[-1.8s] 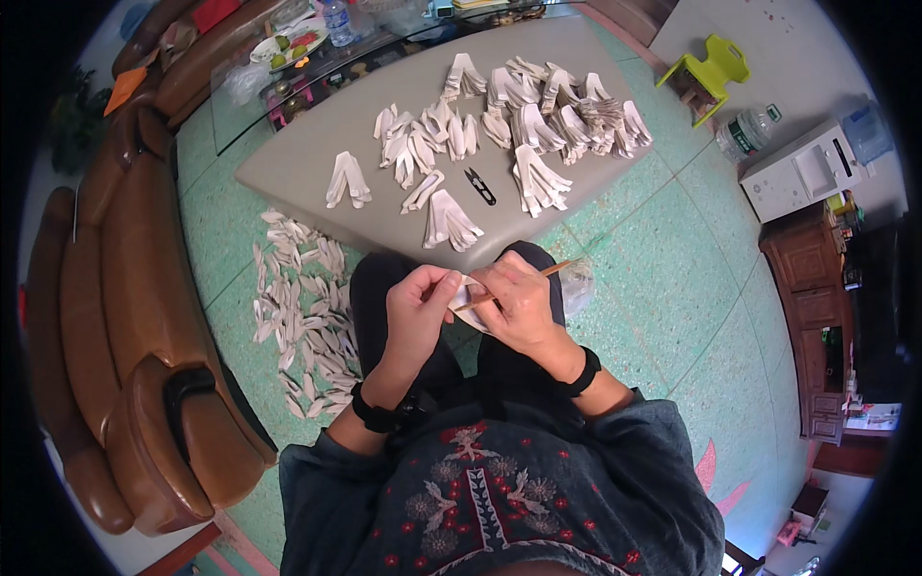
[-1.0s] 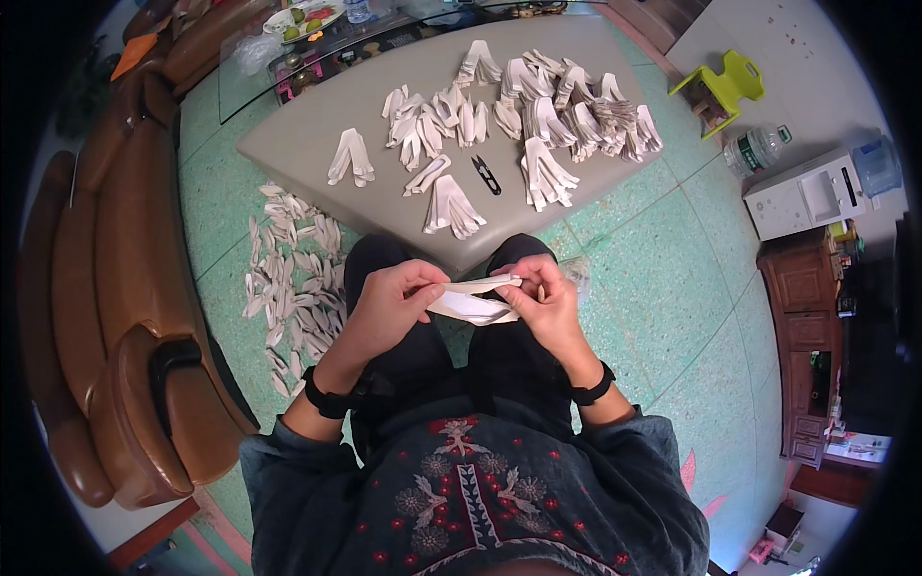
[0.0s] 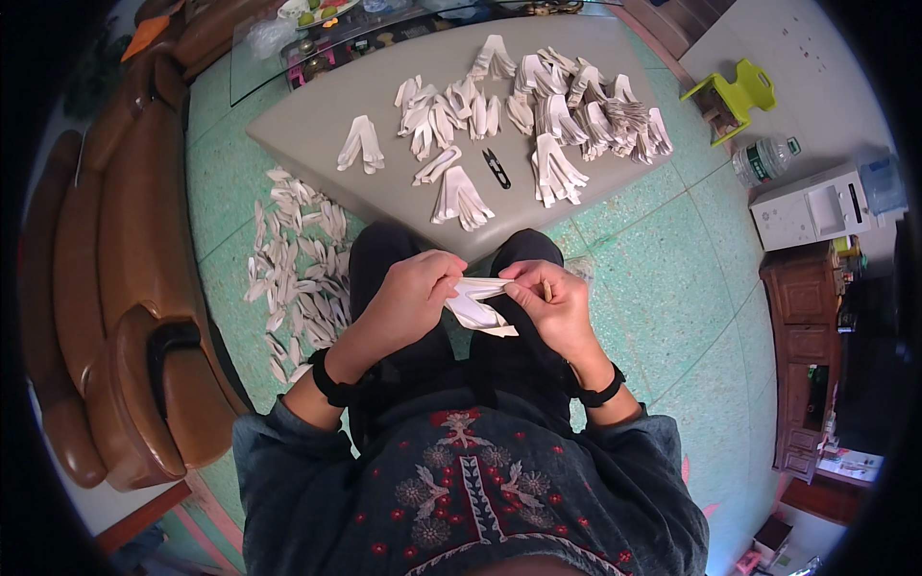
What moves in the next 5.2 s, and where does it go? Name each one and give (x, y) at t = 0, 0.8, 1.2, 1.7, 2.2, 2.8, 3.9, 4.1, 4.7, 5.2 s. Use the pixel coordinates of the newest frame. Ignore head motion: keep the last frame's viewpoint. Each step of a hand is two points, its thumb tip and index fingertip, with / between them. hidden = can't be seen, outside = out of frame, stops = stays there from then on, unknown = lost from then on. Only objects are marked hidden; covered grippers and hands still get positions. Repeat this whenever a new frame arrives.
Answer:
cream V-shaped fabric piece: (477, 305) (461, 312) (457, 321) (461, 312) (474, 284) (494, 279) (480, 287) (482, 289) stops
thin wooden stick: (547, 292) (534, 287) (513, 294) (512, 313) (508, 278) (538, 279) (527, 285) (527, 285) (538, 277) (539, 282)
left hand: (458, 280)/(461, 271) (469, 284)/(470, 280) (478, 290)/(478, 286) (456, 297)/(449, 296) (465, 277)/(464, 268) (460, 268)/(462, 261) (472, 271)/(473, 262) (473, 271)/(471, 263) (466, 276)/(464, 268) (467, 283)/(468, 269)
right hand: (509, 288)/(517, 289) (497, 289)/(506, 292) (489, 297)/(495, 294) (494, 320)/(502, 319) (484, 268)/(490, 262) (514, 247)/(507, 253) (499, 263)/(489, 262) (496, 264)/(490, 261) (498, 271)/(494, 265) (501, 278)/(501, 271)

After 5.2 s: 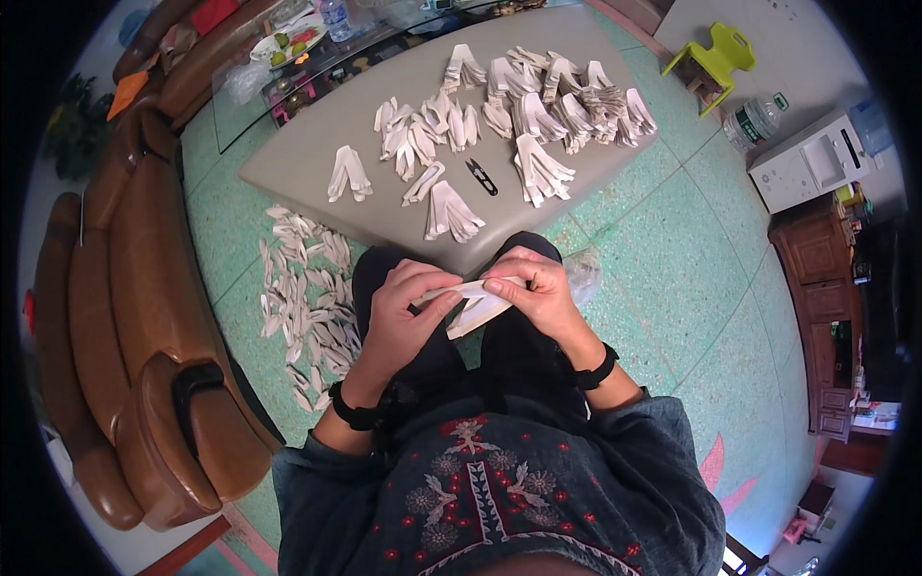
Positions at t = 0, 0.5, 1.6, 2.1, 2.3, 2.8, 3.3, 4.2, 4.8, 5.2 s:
cream V-shaped fabric piece: (477, 302) (477, 318) (470, 323) (468, 322) (471, 327) (487, 299) (479, 310) (451, 273) (449, 270) (448, 281)
thin wooden stick: (527, 285) (519, 302) (493, 324) (491, 323) (492, 319) (533, 268) (510, 265) (495, 271) (490, 278) (520, 283)
left hand: (455, 297)/(454, 283) (463, 299)/(465, 287) (447, 289)/(450, 281) (442, 285)/(440, 279) (446, 286)/(444, 281) (446, 305)/(450, 301) (458, 297)/(451, 301) (435, 262)/(452, 275) (431, 259)/(429, 257) (438, 275)/(450, 276)
right hand: (489, 287)/(489, 279) (488, 304)/(489, 295) (477, 309)/(472, 291) (479, 306)/(470, 294) (478, 310)/(476, 303) (492, 267)/(495, 269) (474, 278)/(481, 279) (469, 270)/(467, 259) (468, 280)/(484, 258) (482, 303)/(460, 285)

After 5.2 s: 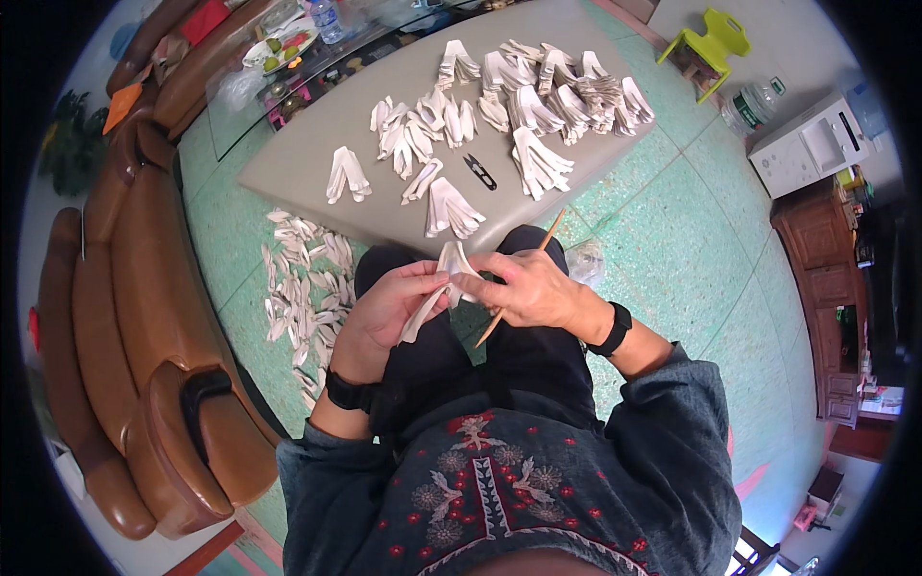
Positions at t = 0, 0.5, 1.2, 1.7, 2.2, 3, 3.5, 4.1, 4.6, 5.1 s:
cream V-shaped fabric piece: (449, 278) (467, 280) (469, 283) (463, 284) (457, 295) (459, 290) (456, 288) (461, 293) (455, 295) (464, 303)
thin wooden stick: (521, 276) (519, 286) (519, 283) (511, 288) (508, 288) (511, 309) (513, 318) (520, 293) (517, 288) (512, 273)
left hand: (439, 272)/(451, 272) (457, 282)/(453, 270) (463, 286)/(458, 288) (457, 283)/(448, 280) (461, 295)/(467, 295) (460, 286)/(466, 282) (457, 281)/(454, 276) (464, 289)/(473, 292) (461, 284)/(464, 283) (463, 289)/(471, 292)
right hand: (484, 299)/(460, 281) (475, 277)/(480, 281) (479, 284)/(488, 288) (471, 284)/(484, 287) (467, 280)/(466, 280) (476, 298)/(467, 301) (486, 301)/(483, 312) (481, 292)/(481, 292) (478, 287)/(478, 283) (481, 299)/(487, 300)

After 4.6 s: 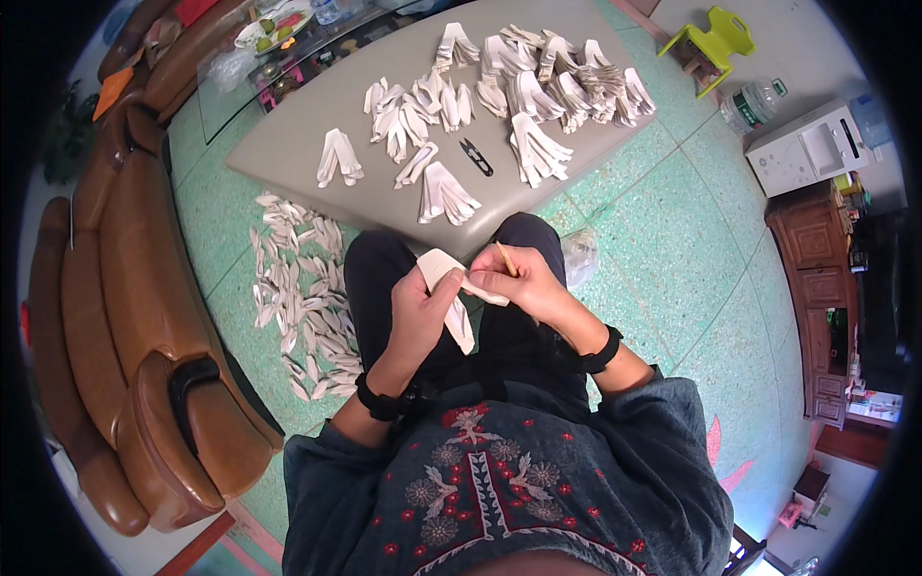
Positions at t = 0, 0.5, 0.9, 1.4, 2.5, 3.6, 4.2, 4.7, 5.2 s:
cream V-shaped fabric piece: (451, 284) (460, 292) (444, 289) (430, 282) (434, 280) (485, 287) (482, 255) (481, 256) (488, 253)
thin wooden stick: (516, 278) (511, 263) (522, 282) (519, 290) (504, 297) (522, 284) (509, 280) (512, 276) (514, 272)
left hand: (457, 272)/(460, 272) (459, 279)/(468, 281) (448, 283)/(454, 281) (440, 278)/(445, 280) (430, 262)/(445, 270) (465, 317)/(477, 309) (466, 270)/(462, 267) stops
right hand: (475, 276)/(475, 272) (478, 288)/(484, 290) (479, 273)/(479, 277) (477, 284)/(473, 281) (471, 297)/(482, 314) (481, 282)/(482, 282) (483, 249)/(477, 262) (478, 243)/(478, 252) (481, 250)/(478, 258)

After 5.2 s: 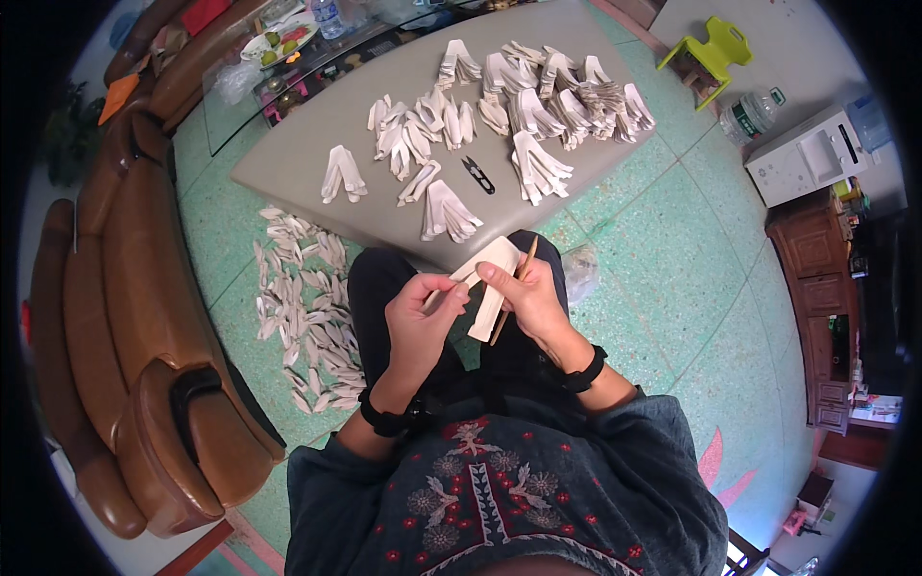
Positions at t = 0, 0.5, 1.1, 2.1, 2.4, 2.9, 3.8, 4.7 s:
cream V-shaped fabric piece: (488, 272) (489, 273) (476, 284) (449, 221) (448, 222) (437, 230) (456, 257) (434, 261)
thin wooden stick: (514, 291) (518, 290) (501, 269) (492, 296) (497, 292) (495, 300) hidden hidden
left hand: (462, 289)/(460, 284) (459, 291)/(457, 291) (464, 306)/(457, 276) (445, 242)/(422, 222) (454, 234)/(459, 233) (427, 222)/(433, 227) (454, 243)/(460, 237) (425, 221)/(427, 208)
right hand: (482, 269)/(479, 277) (487, 266)/(484, 275) (467, 283)/(466, 278) (463, 265)/(472, 276) (467, 269)/(477, 278) (467, 265)/(465, 267) (486, 257)/(485, 254) (459, 263)/(456, 281)

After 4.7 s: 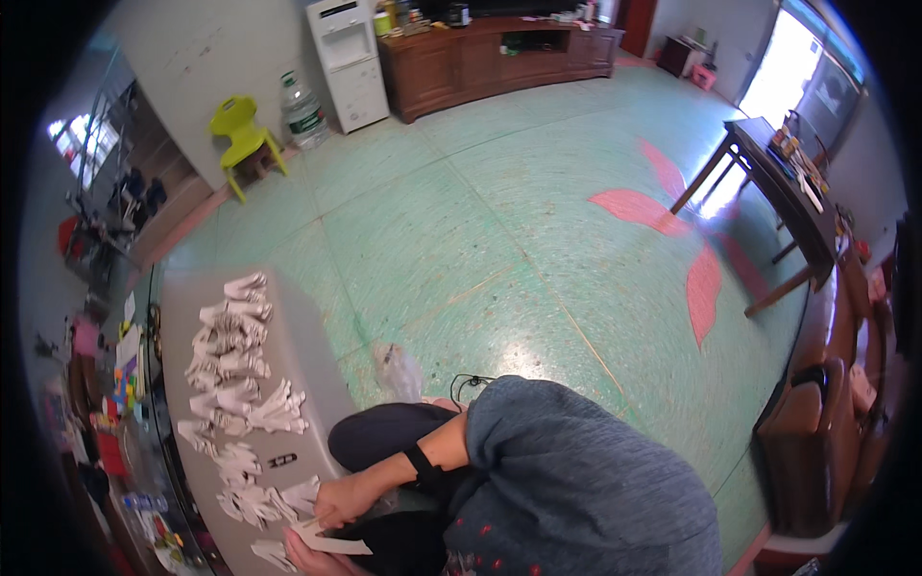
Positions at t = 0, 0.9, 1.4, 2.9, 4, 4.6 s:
cream V-shaped fabric piece: (323, 539) (330, 482) (333, 483) (341, 485) (320, 503) (324, 499)
thin wooden stick: hidden (346, 458) (329, 460) (338, 460) (375, 484) (359, 493)
left hand: (292, 537)/(287, 527) (335, 493)/(345, 488) (356, 498)/(367, 490) (367, 507)/(375, 497) (352, 510)/(351, 502) (349, 506)/(351, 503)
right hand: (323, 527)/(340, 529) (327, 483)/(332, 480) (321, 486)/(326, 482) (321, 488)/(323, 480) (363, 504)/(354, 502) (357, 503)/(350, 497)

